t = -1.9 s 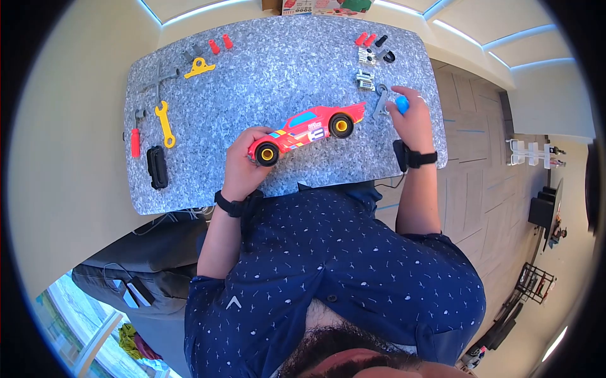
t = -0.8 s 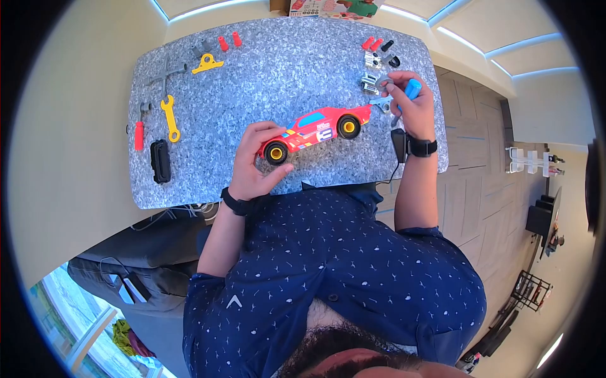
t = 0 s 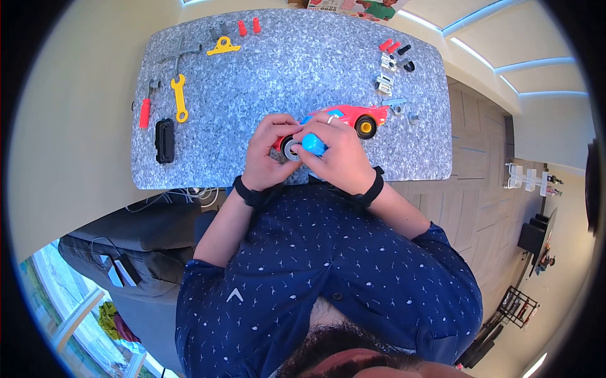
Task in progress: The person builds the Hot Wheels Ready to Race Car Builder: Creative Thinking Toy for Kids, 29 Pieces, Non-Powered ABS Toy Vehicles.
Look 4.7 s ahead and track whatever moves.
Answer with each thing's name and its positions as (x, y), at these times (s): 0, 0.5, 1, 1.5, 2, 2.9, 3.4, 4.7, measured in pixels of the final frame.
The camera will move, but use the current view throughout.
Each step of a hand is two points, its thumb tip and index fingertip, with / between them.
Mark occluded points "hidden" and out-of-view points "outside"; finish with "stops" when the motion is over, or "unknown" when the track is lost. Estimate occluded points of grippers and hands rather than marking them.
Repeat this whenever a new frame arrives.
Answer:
blue toy screwdriver: (313, 145) (315, 154) (312, 149) (379, 140) (432, 126) (382, 129) (340, 138) (314, 149)
gray toy screw: hidden hidden hidden hidden (416, 119) (349, 124) (294, 147) hidden
right hand: (297, 150)/(300, 138) (296, 160)/(297, 142) (295, 161)/(295, 140) (350, 131)/(353, 116) (418, 121)/(425, 106) (351, 132)/(340, 116) (320, 153)/(310, 127) (326, 159)/(300, 143)

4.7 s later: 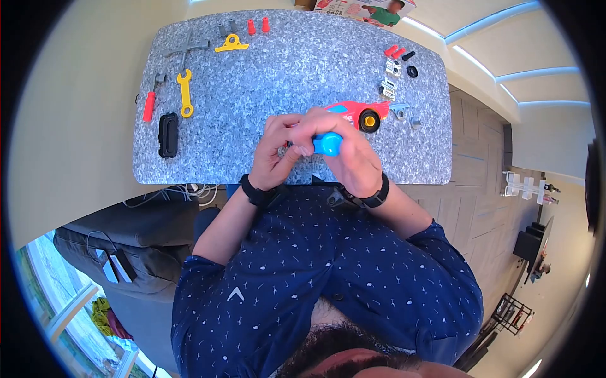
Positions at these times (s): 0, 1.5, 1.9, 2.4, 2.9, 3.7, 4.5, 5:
red toy race car: (339, 117) (339, 115) (358, 111) (363, 109) (365, 109) (363, 109) (331, 119) (327, 119)
blue toy screwdriver: (328, 145) (321, 149) (319, 150) (323, 143) (327, 138) (346, 133) (432, 102) (435, 93)
gray hubcap disc: (298, 143) (298, 143) (298, 143) (298, 143) (298, 143) (298, 143) (291, 139) (284, 136)
gray toy screw: hidden hidden hidden hidden hidden (300, 142) (289, 140) (281, 138)
left hand: (307, 151)/(307, 139) (308, 148)/(312, 138) (305, 150)/(310, 138) (306, 147)/(313, 133) (305, 147)/(310, 131) (316, 154)/(306, 131) (307, 150)/(303, 126) (295, 145)/(294, 119)
right hand: (341, 155)/(313, 139) (324, 176)/(306, 141) (327, 172)/(306, 130) (332, 167)/(304, 126) (339, 150)/(313, 125) (315, 145)/(318, 132) (414, 88)/(418, 86) (422, 89)/(431, 86)

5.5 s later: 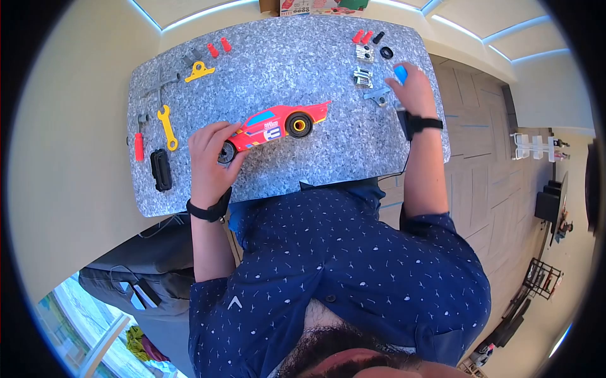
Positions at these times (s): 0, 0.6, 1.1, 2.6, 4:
red toy race car: (267, 127) (272, 137) (280, 127) (286, 128) (289, 127)
blue toy screwdriver: (401, 74) (392, 50) (368, 93) (341, 128) (331, 131)
black hubcap disc: (386, 53) (367, 76) (339, 109) (299, 137) (299, 137)
black toy screw: (378, 38) (378, 38) (378, 38) (378, 38) (301, 140)
left hand: (241, 153)/(237, 127) (267, 155)/(264, 120) (284, 148)/(271, 107) (306, 152)/(283, 106) (314, 155)/(283, 110)
right hand: (387, 80)/(396, 67) (388, 59)/(394, 51) (342, 108)/(337, 96) (318, 132)/(312, 114) (307, 147)/(299, 138)

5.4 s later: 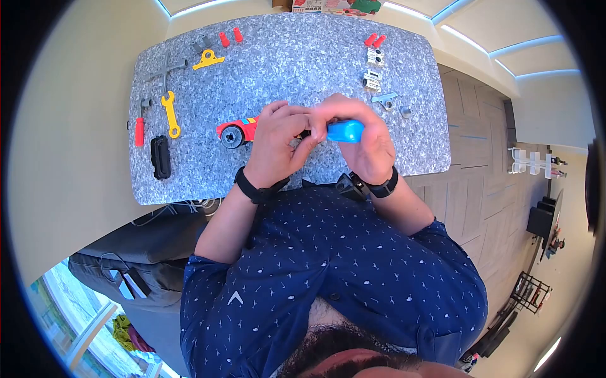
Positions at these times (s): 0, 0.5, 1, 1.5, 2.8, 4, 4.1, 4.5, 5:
red toy race car: (248, 129) (248, 131) (248, 131) (248, 131) (248, 133) (250, 131) (251, 132) (287, 147) (300, 137)
blue toy screwdriver: (345, 131) (327, 136) (324, 142) (334, 134) (331, 134) (325, 150) (334, 146) (355, 129) (358, 122)
gray hubcap disc: (232, 137) (232, 137) (232, 137) (232, 137) (232, 137) (232, 137) (232, 137) (240, 175) hidden
gray toy screw: (231, 138) (231, 138) (231, 138) (231, 138) (231, 138) (231, 138) (231, 138) (240, 176) hidden
black toy screw: (307, 133) hidden hidden hidden (308, 138) hidden hidden (315, 169) hidden
left hand: (315, 141)/(317, 130) (315, 141)/(311, 125) (313, 143)/(318, 129) (315, 144)/(318, 131) (314, 145)/(317, 130) (317, 138)/(321, 112) (309, 136)/(319, 111) (293, 159)/(309, 132) (304, 151)/(316, 131)
right hand: (343, 137)/(324, 122) (325, 160)/(324, 125) (317, 170)/(316, 122) (320, 157)/(313, 116) (316, 176)/(324, 136) (315, 175)/(314, 137) (326, 171)/(328, 135) (334, 138)/(342, 117) (339, 128)/(341, 112)

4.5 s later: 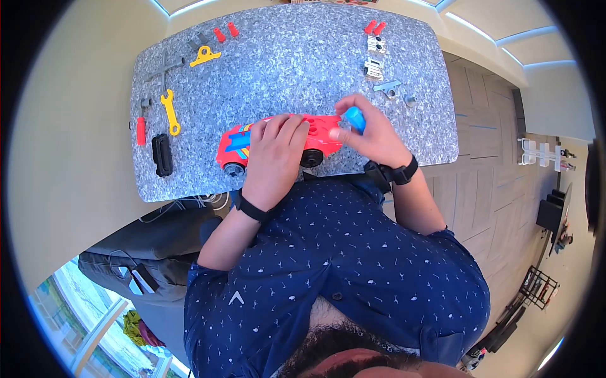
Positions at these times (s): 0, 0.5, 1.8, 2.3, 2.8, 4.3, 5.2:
red toy race car: (284, 140) (298, 129) (295, 128) (297, 122) (298, 122) (296, 123) (288, 123)
blue toy screwdriver: (354, 119) (359, 112) (331, 108) (343, 110) (374, 84) (330, 116) (371, 22)
chrome toy engine block: (373, 69) (373, 69) (302, 115) (265, 126) (263, 124) (248, 128) (248, 128)
chrome engine plate with two holes: (376, 44) (376, 44) (376, 44) (376, 44) (376, 44) (317, 119) (315, 118)
left hand: (291, 152)/(306, 124) (303, 143)/(314, 123) (301, 137)/(301, 98) (268, 141)/(268, 109) (262, 132)/(269, 123) (311, 138)/(313, 107) (306, 140)/(306, 112)
right hand: (332, 129)/(340, 107) (339, 119)/(341, 102) (304, 119)/(313, 112) (320, 116)/(326, 112) (356, 84)/(362, 77) (325, 130)/(317, 104) (366, 30)/(373, 16)

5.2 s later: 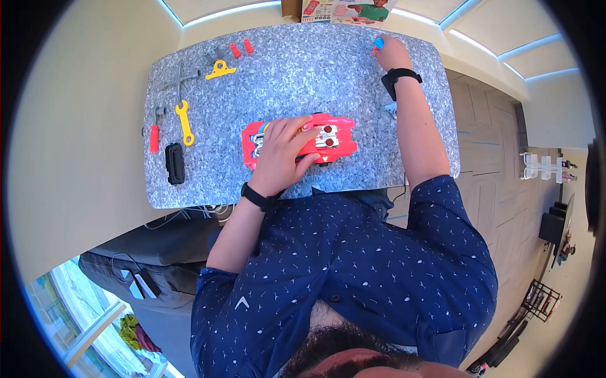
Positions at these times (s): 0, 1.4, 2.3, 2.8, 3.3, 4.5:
blue toy screwdriver: (379, 43) (397, 120) (377, 123) (342, 128) (332, 132) (343, 131)
red toy screw: hidden (368, 120) (332, 143) hidden hidden hidden
left hand: (317, 157)/(318, 130) (331, 133)/(338, 117) (333, 150)/(340, 125) (329, 144)/(328, 123) (329, 144)/(331, 121) (328, 143)/(337, 114)
right hand: (374, 51)/(380, 37) (370, 125)/(372, 118) (402, 114)/(364, 109) (347, 130)/(326, 114) (328, 149)/(333, 124) (335, 144)/(333, 121)

